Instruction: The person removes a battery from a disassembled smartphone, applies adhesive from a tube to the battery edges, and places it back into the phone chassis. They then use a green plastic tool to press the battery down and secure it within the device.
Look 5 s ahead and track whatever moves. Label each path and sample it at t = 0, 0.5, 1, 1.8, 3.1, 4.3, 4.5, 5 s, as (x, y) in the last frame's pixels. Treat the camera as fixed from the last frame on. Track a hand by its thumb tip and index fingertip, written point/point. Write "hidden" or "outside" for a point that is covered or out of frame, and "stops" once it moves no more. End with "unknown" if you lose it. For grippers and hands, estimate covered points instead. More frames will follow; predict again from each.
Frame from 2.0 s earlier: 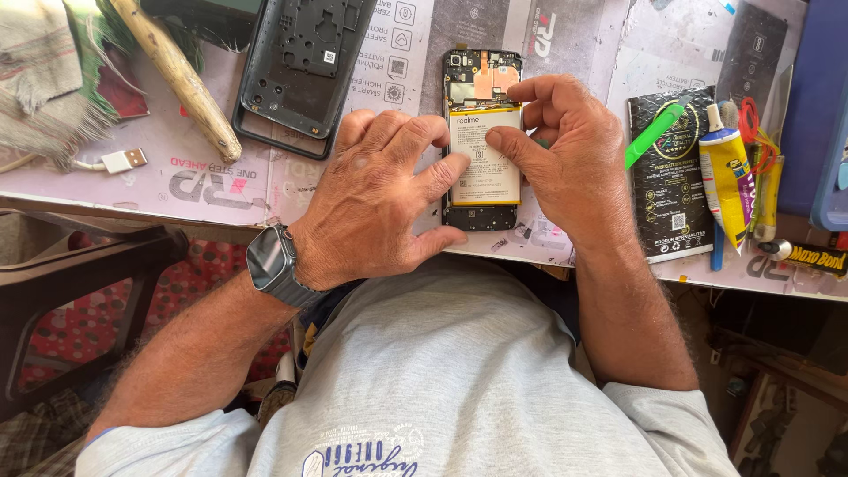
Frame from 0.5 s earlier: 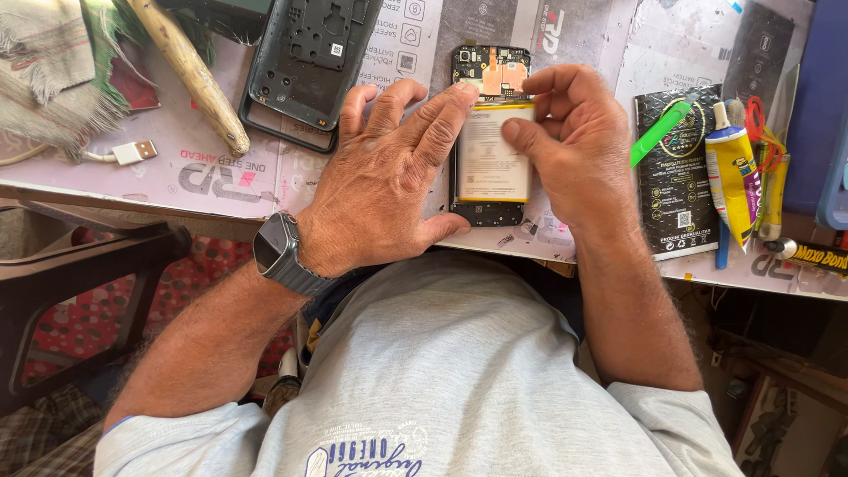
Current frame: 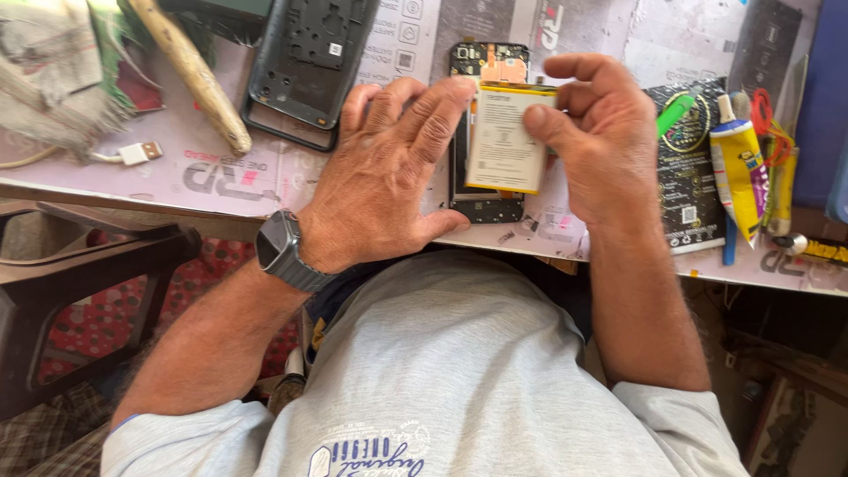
white phone battery with yellow edges: (510, 138) (502, 146) (512, 139) (597, 107) (486, 114) (471, 104) (469, 103) (464, 88)
left hand: (463, 234)/(463, 85) (464, 233)/(463, 86) (464, 230)/(461, 86) (462, 230)/(466, 90) (426, 123)/(490, 114) (407, 91)/(493, 92) (405, 91)/(490, 91) (407, 92)/(479, 92)
right hand: (533, 107)/(547, 68) (517, 114)/(535, 75) (541, 105)/(553, 78) (635, 81)/(667, 57) (486, 225)/(523, 133) (570, 143)/(601, 118) (579, 141)/(605, 115) (521, 138)/(568, 102)

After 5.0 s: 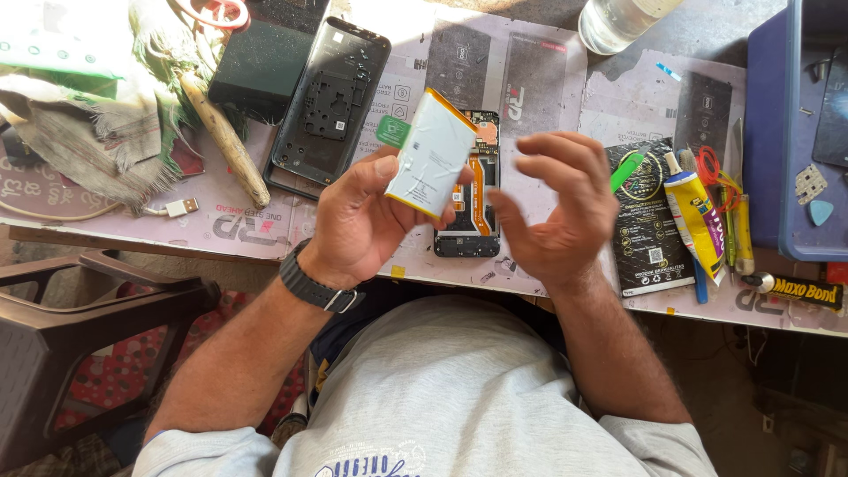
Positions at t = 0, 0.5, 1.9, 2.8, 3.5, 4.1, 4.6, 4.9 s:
white phone battery with yellow edges: (432, 154) (422, 117) (508, 137) (452, 131) (450, 134) (454, 135) (483, 133) (472, 143)
small white tube cap: (673, 163) (673, 163) (673, 163) (673, 163) (673, 163) (673, 163) (673, 163) (736, 162)
left hand: (384, 160)/(447, 155) (382, 135)/(419, 118) (423, 147)/(471, 132) (406, 145)/(456, 130) (407, 148)/(463, 142) (407, 154)/(461, 141) (421, 147)/(472, 133) (422, 154)/(481, 148)
right hand: (481, 190)/(516, 160) (429, 244)/(443, 189) (698, 213)/(745, 190) (565, 191)/(578, 176) (586, 165)/(590, 157) (686, 186)/(703, 177) (695, 227)/(725, 199) (693, 223)/(715, 215)

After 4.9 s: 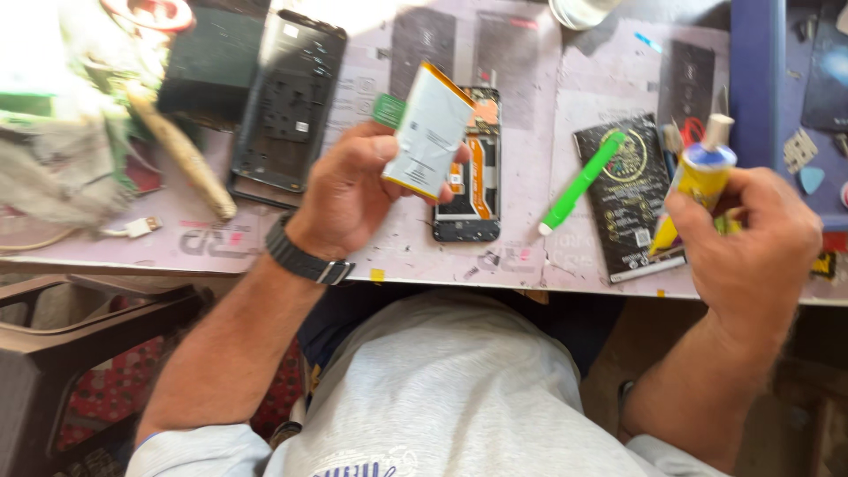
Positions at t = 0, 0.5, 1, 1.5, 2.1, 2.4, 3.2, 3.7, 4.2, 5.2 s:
white phone battery with yellow edges: (428, 131) (414, 160) (369, 195) (365, 192) (360, 199) stops
yellow T7000 adhesive tube: (693, 196) (529, 223) (486, 197) (511, 186) (487, 214) (476, 235) (466, 200) (477, 194) (494, 187) (520, 158)
small white tube cap: (717, 131) (497, 169) (444, 171) (481, 135) (444, 166) (428, 175) (376, 205) (392, 202) (403, 208) (384, 200)
open smartphone chassis: (470, 166) (470, 166) (450, 133) (458, 110) stops
left hand: (387, 145)/(451, 135) (390, 164)/(412, 161) (363, 202)/(376, 191) (363, 201)/(348, 190) (389, 214)/(360, 144) (408, 237)/(405, 218) (374, 209)/(375, 206) (408, 216)/(391, 206) (421, 220)/(407, 207) (396, 210)/(379, 206)
right hand: (676, 197)/(699, 188) (522, 220)/(517, 205) (469, 213)/(493, 186) (492, 209)/(506, 182) (491, 236)/(482, 195) (501, 256)/(487, 200) (518, 201)/(498, 171) (521, 196)/(508, 165) (525, 188)/(523, 163) (538, 160)/(523, 141)

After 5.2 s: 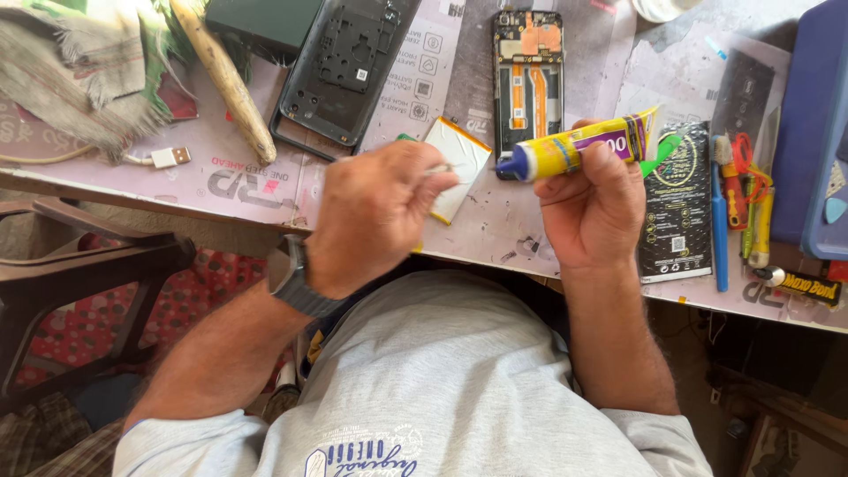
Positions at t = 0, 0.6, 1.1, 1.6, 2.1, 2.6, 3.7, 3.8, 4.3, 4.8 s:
white phone battery with yellow edges: (457, 166) (407, 176) (404, 169) (403, 166) (405, 167) (407, 165) stops
yellow T7000 adhesive tube: (583, 148) (541, 139) (510, 157) (503, 157) (507, 157) (502, 157) (506, 147) stops
left hand: (454, 180)/(436, 173) (403, 245)/(397, 232) (407, 252)/(404, 241) (409, 251)/(398, 243) (409, 249)/(398, 243) stops
right hand: (599, 153)/(584, 132) (536, 143)/(533, 126) (496, 167)/(505, 148) (487, 168)/(494, 151) (489, 165)/(498, 148) (485, 164)/(492, 145) (488, 153)/(495, 135) stops

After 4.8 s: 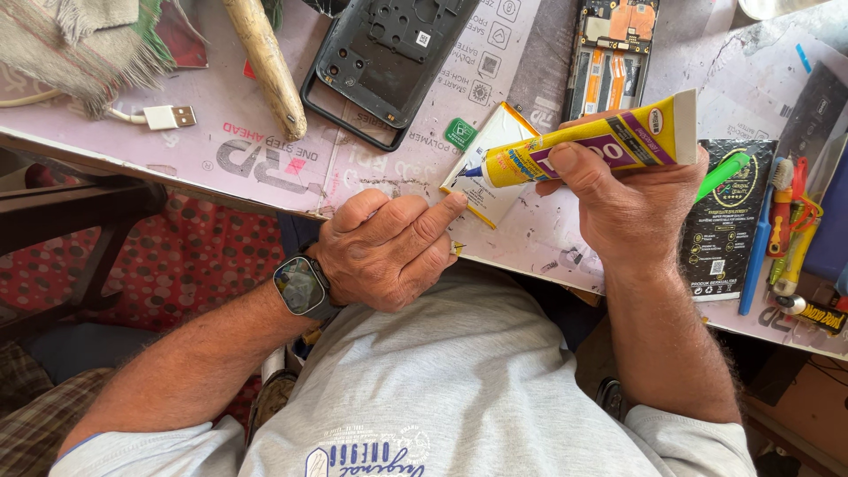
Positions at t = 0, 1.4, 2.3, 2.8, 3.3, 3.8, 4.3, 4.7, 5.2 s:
white phone battery with yellow edges: (494, 160) (492, 167) (492, 166) (494, 165) (495, 165) (494, 164) (494, 163) (515, 147) (515, 147)
yellow T7000 adhesive tube: (588, 147) (603, 126) (617, 114) (628, 105) (635, 99) (606, 120) (637, 97) (733, 148) (645, 214)
left hand: (452, 245)/(431, 238) (448, 247)/(430, 241) (450, 246)/(433, 239) (449, 247)/(433, 240) (453, 247)/(433, 244) (450, 246)/(434, 239) (450, 246)/(430, 243) (487, 258)/(475, 241) (613, 298)/(589, 283)
right hand: (566, 148)/(575, 130) (583, 127)/(589, 111) (597, 110)/(618, 86) (610, 98)/(627, 85) (620, 89)/(636, 74) (589, 116)/(605, 99) (622, 90)/(639, 71) (808, 135)/(736, 129) (694, 201)/(643, 187)

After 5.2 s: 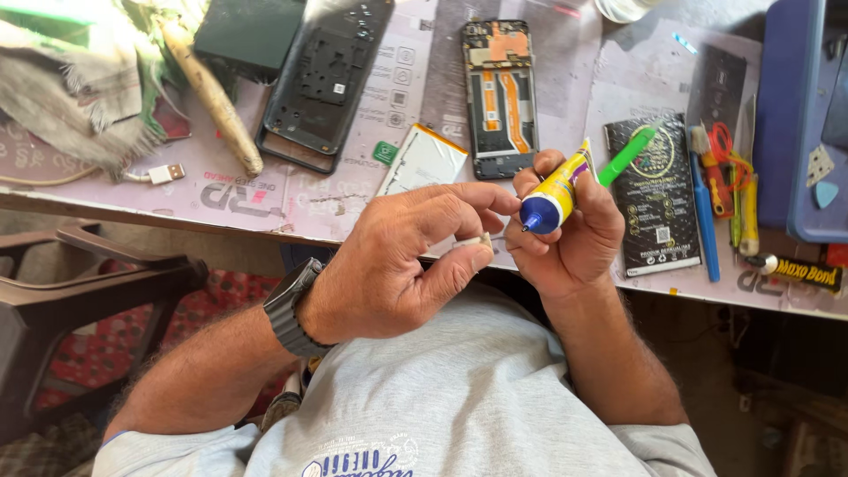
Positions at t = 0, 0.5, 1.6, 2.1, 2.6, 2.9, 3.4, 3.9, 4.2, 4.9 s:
yellow T7000 adhesive tube: (556, 193) (572, 189) (595, 193) (618, 208) (606, 212) (609, 211) (598, 200) (718, 192) (729, 204) (729, 204)
small white tube cap: (477, 242) (517, 227) (500, 227) (491, 224) (494, 212) (507, 204) (524, 210) (682, 274) (717, 275) (717, 275)
left hand: (487, 254)/(471, 246) (521, 239)/(505, 233) (501, 239)/(485, 236) (491, 233)/(471, 243) (521, 245)/(495, 206) (521, 204)/(495, 221) (512, 223)/(515, 204) (452, 219)/(452, 183) (409, 238)/(399, 175) (383, 222)/(354, 172)
right hand: (593, 174)/(548, 171) (592, 179)/(556, 171) (601, 190)/(576, 173) (603, 213)/(595, 183) (590, 221)/(577, 193) (593, 215)/(585, 185) (580, 192)/(565, 180) (685, 202)/(737, 176) (570, 212)/(602, 179) (427, 221)/(446, 121)

